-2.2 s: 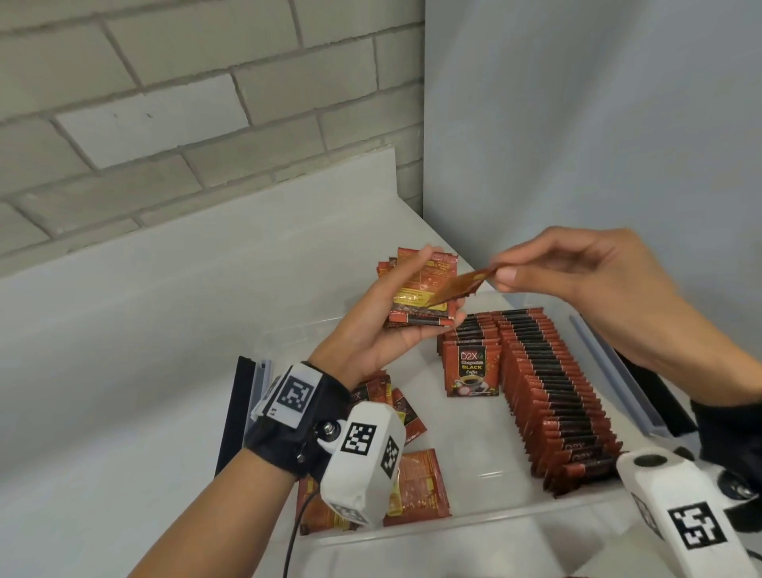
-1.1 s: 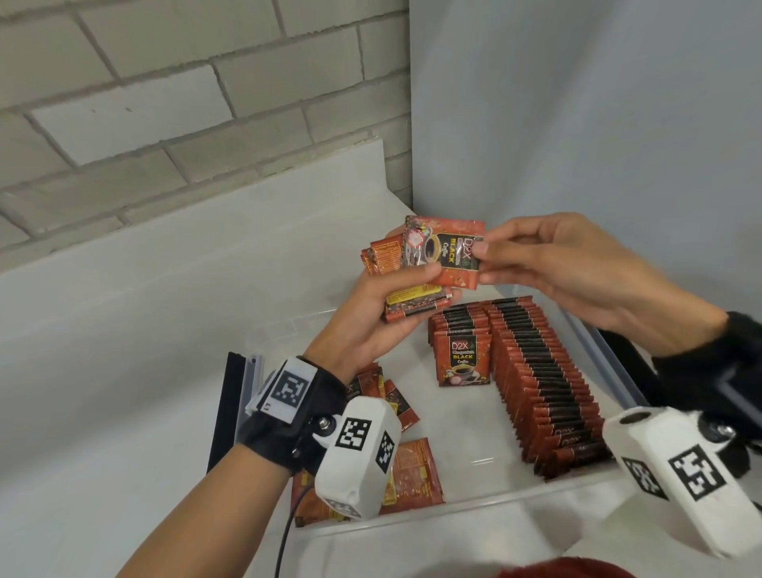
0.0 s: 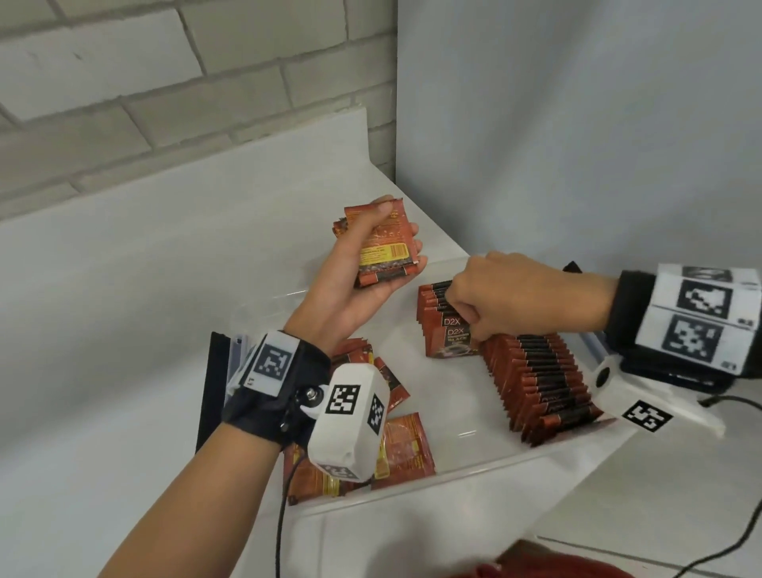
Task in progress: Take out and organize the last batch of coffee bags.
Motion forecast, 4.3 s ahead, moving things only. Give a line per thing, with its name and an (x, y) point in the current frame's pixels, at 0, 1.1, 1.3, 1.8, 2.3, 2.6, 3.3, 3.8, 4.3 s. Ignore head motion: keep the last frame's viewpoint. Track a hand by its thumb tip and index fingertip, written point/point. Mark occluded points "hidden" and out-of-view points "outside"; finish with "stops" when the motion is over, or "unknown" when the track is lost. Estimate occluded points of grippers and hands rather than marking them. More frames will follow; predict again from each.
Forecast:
small stack of red coffee sachets: (381, 242) (424, 222) (423, 221) (430, 225) (431, 243) (424, 223) (406, 205) (425, 213) (428, 219)
red coffee sachet: hidden hidden hidden (448, 225) (465, 216) (456, 250) (459, 220) (460, 309) (458, 336)
left hand: (392, 210)/(401, 210) (442, 198)/(450, 205) (440, 197)/(451, 202) (461, 214)/(470, 182) (434, 168)/(478, 206) (458, 221)/(480, 206) (444, 197)/(451, 166) (439, 181)/(447, 174) (442, 199)/(456, 185)
right hand: (467, 340)/(475, 316) (458, 369)/(462, 372) (459, 372)/(472, 380) (463, 255)/(468, 249) (478, 233)/(480, 228) (473, 238)/(460, 222) (465, 255)/(461, 259) (486, 298)/(482, 293) (474, 328)/(467, 327)

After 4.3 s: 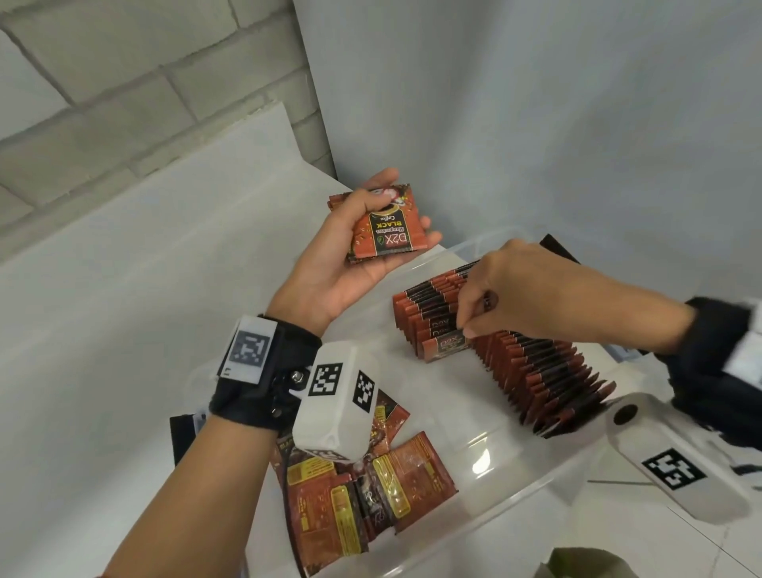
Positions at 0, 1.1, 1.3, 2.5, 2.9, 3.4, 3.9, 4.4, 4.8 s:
small stack of red coffee sachets: (383, 223) (375, 223) (379, 235) (392, 228) (396, 232) (398, 235) (381, 236) (401, 244) (391, 224)
red coffee sachet: hidden (416, 228) (429, 214) (453, 317) (453, 345) stops
red coffee sachet: hidden hidden hidden hidden hidden hidden (426, 230) (421, 224) (439, 261)
left hand: (393, 198)/(405, 178) (418, 212)/(418, 167) (430, 209)/(433, 187) (404, 190)/(421, 175) (413, 218)/(430, 180) (422, 224)/(436, 179) (436, 230)/(445, 181) (403, 174)/(457, 203) (440, 232)/(453, 208)
right hand: (461, 330)/(453, 332) (441, 255)/(443, 242) (461, 216)/(451, 206) (462, 306)/(462, 299) (453, 332)/(462, 324) (451, 350)/(465, 328) (433, 258)/(448, 254) (450, 223)/(446, 209) (463, 225)/(435, 213)

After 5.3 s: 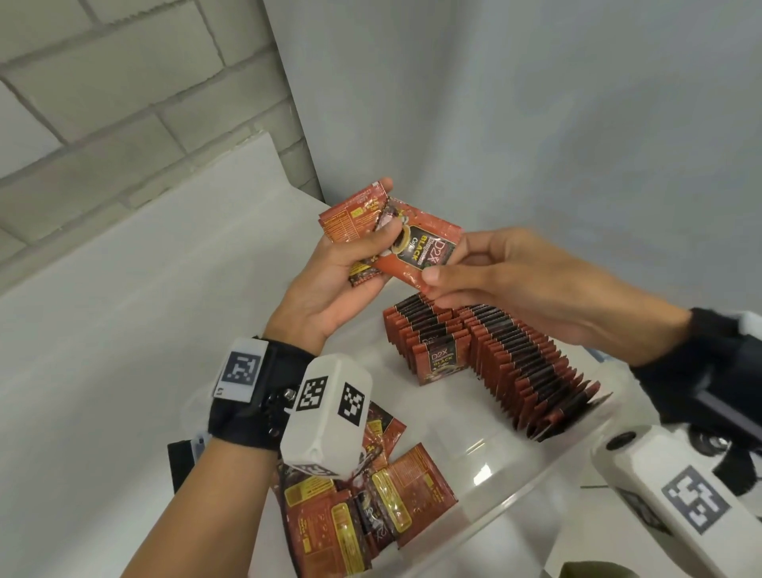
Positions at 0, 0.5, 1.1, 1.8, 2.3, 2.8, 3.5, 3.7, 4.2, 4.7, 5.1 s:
small stack of red coffee sachets: (357, 226) (363, 234) (367, 236) (374, 239) (365, 240) (393, 263) (366, 232) (365, 233) (379, 249) (385, 249) (386, 247)
red coffee sachet: (420, 247) (437, 354) (442, 366) (445, 368) (446, 366) (446, 366) (446, 366) (446, 366) (446, 366) hidden hidden
red coffee sachet: hidden hidden hidden hidden (402, 244) (410, 255) (404, 236) (413, 234) (427, 249) (439, 361) (447, 369)
left hand: (402, 226)/(402, 187) (374, 196)/(389, 192) (378, 202)/(393, 195) (394, 226)/(391, 215) (420, 239)/(425, 225) (390, 205)/(433, 242) (401, 215)/(418, 203) (404, 222)/(417, 207) (425, 262)/(433, 232) (405, 216)/(424, 220) (407, 237)/(414, 231)
right hand: (430, 279)/(430, 283) (451, 342)/(448, 336) (452, 362)/(446, 360) (450, 360)/(445, 337) (424, 278)/(430, 275) (440, 247)/(432, 237) (431, 254)/(435, 267) (436, 269)/(439, 274) (452, 247)/(447, 251) (451, 354)/(456, 349) (453, 358)/(462, 349)

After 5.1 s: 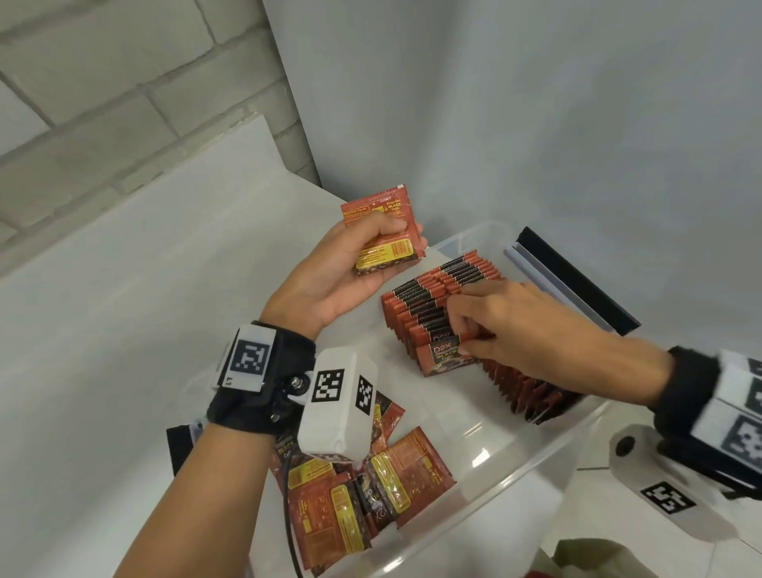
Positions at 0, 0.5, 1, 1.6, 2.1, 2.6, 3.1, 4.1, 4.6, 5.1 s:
small stack of red coffee sachets: (383, 230) (394, 227) (419, 221) (442, 228) (470, 356) (456, 365) (453, 350) (452, 357) stops
left hand: (404, 220)/(411, 213) (415, 225)/(419, 214) (388, 188)/(445, 210) (413, 231)/(418, 229) (379, 195)/(388, 235) (407, 320)/(441, 312) (379, 370)/(442, 309) (410, 371)/(435, 319) (425, 387)/(452, 342) (430, 376)/(457, 335)
right hand: (452, 342)/(461, 333) (435, 328)/(448, 291) (447, 233)/(445, 226) (486, 195)/(451, 202) (467, 339)/(463, 342) (466, 362)/(443, 349) (434, 379)/(407, 348) (437, 370)/(422, 359) (436, 361)/(435, 349) (437, 366)/(438, 355)

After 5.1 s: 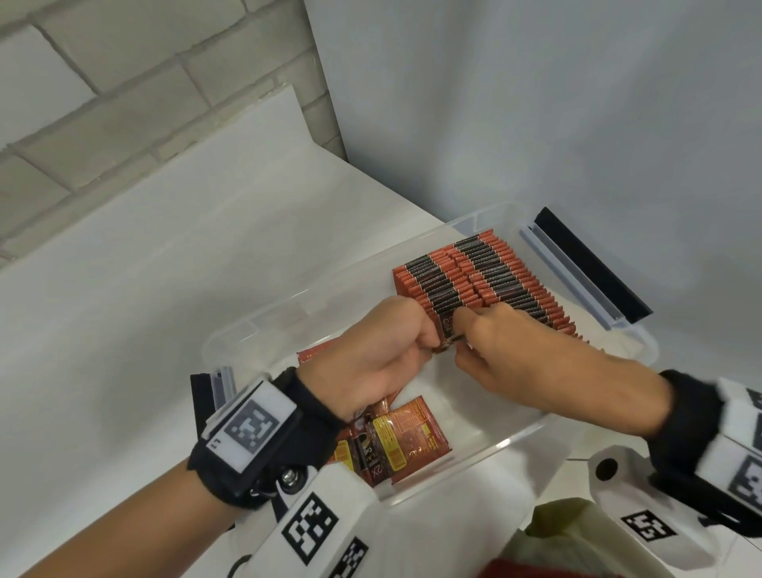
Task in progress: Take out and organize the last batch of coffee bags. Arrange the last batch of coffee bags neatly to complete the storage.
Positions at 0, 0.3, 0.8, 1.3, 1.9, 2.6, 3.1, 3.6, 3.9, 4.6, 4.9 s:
bunch of red coffee sachets: (388, 441) (388, 441) (388, 441) (344, 436) (352, 434) (403, 356) (468, 255) (446, 253) (451, 247) (454, 251) (464, 249)
left hand: (432, 348)/(462, 311) (437, 355)/(468, 315) (368, 331)/(383, 288) (323, 456)/(331, 374) (330, 487)/(342, 400) (411, 355)/(411, 316) (451, 213)/(473, 172) (429, 229)/(463, 194) (426, 232)/(447, 194) (446, 250)/(455, 184) (449, 256)/(459, 189)
right hand: (440, 339)/(444, 330) (445, 337)/(449, 331) (426, 392)/(411, 371) (406, 439)/(390, 388) (388, 444)/(386, 422) (410, 342)/(397, 312) (463, 254)/(492, 179) (468, 262)/(490, 202) (494, 243)/(512, 247) (489, 246)/(483, 225) (498, 242)/(494, 225)

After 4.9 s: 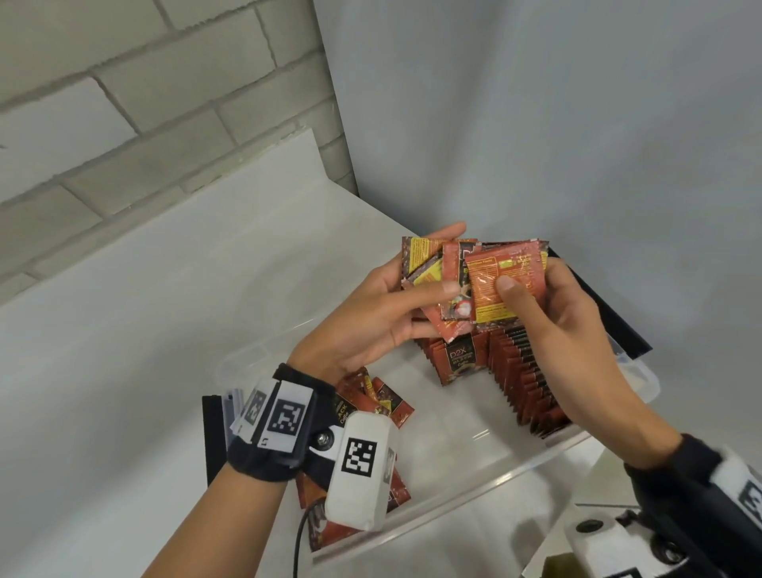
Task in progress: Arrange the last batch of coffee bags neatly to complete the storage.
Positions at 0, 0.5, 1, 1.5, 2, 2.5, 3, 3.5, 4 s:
bunch of red coffee sachets: (472, 284) (466, 282) (472, 281) (464, 308) (456, 332) (465, 330) (466, 328) (435, 295) (427, 310)
left hand: (456, 288)/(465, 227) (450, 284)/(460, 260) (418, 223)/(450, 257) (479, 309)/(470, 287) (467, 316)/(473, 262) (499, 325)/(481, 257) (497, 310)/(488, 289) (458, 284)/(472, 251) (453, 265)/(474, 263)
right hand: (503, 277)/(499, 261) (498, 283)/(492, 257) (502, 281)/(496, 258) (480, 299)/(458, 279) (418, 401)/(420, 285) (422, 379)/(427, 275) (424, 380)/(447, 263) (496, 288)/(473, 268) (489, 299)/(480, 279)

